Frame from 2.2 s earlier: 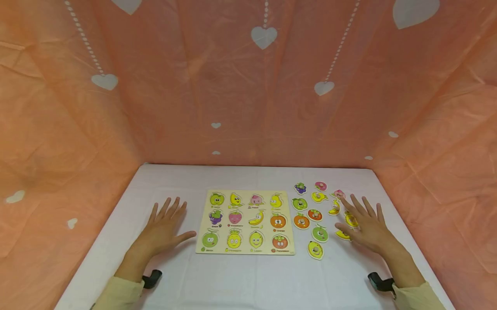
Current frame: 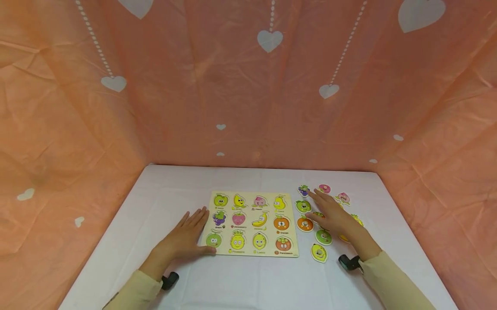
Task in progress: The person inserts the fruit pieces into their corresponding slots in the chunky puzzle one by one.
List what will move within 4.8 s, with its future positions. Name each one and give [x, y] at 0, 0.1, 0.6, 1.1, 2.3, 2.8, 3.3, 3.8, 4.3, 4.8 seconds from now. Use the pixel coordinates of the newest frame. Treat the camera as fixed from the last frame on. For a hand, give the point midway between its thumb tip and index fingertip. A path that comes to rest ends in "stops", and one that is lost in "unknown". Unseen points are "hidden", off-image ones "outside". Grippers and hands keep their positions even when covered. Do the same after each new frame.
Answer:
green apple puzzle piece: [304, 207] [304, 207] [304, 207] [303, 206] [298, 202] [287, 199] [276, 198] [264, 196] [253, 196] [243, 196]
right hand: [304, 204] [304, 203] [303, 203] [301, 204] [297, 202] [285, 200] [275, 197] [263, 196] [250, 197] [241, 196]

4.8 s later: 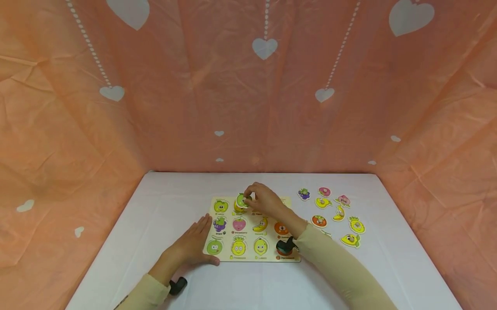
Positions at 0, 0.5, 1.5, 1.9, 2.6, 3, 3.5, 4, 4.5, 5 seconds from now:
green apple puzzle piece: [242, 201] [233, 203] [223, 204] stops
right hand: [241, 201] [231, 203] [221, 204] [220, 204] [219, 204] [218, 205] [218, 205] [223, 204] [233, 203] [243, 204]

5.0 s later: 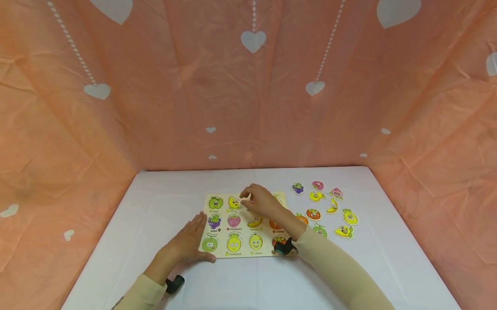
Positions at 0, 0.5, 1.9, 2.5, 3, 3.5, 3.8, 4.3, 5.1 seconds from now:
yellow mango puzzle piece: [344, 232] [344, 232] [344, 232] [344, 232] [344, 232] [344, 231] [344, 232] [339, 229] [318, 219]
right hand: [237, 201] [253, 204] [321, 208] [339, 220] [339, 232] [340, 234] [342, 234] [338, 231] [316, 220]

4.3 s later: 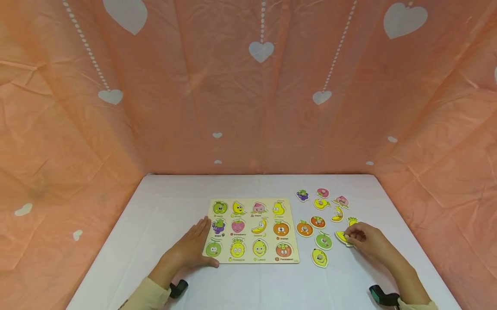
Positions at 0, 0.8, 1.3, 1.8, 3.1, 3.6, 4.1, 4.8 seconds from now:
yellow mango puzzle piece: [344, 238] [322, 227] [308, 221] [294, 214] [260, 205] [250, 204] [242, 205] [238, 206]
right hand: [343, 239] [320, 228] [306, 223] [291, 216] [256, 207] [247, 206] [240, 205] [235, 207]

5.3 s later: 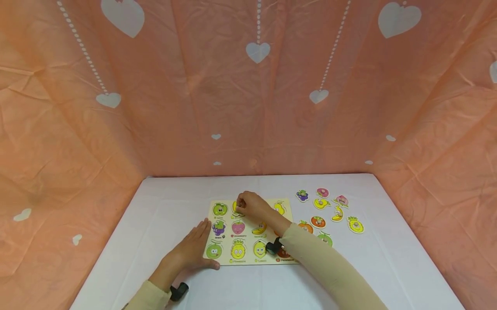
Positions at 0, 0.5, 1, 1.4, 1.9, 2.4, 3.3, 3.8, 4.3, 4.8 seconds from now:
right hand: [234, 210] [234, 210] [234, 211] [234, 211] [235, 211] [236, 211] [252, 208] [266, 204] [283, 201] [301, 201]

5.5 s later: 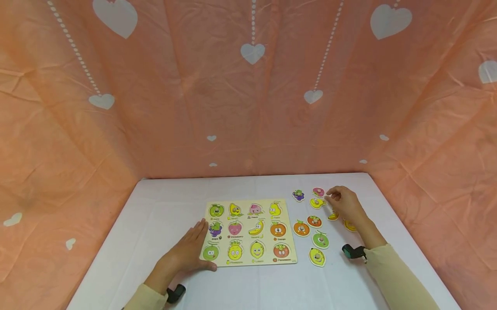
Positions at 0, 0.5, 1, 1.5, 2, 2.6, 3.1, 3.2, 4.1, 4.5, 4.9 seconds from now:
pink peach puzzle piece: [337, 200] [337, 200] [336, 199] [336, 199] [333, 198] [319, 195] [307, 194] [305, 194] [283, 199] [274, 201] [266, 203]
right hand: [324, 197] [334, 198] [336, 200] [336, 201] [333, 198] [318, 196] [307, 195] [305, 196] [283, 200] [273, 202] [265, 204]

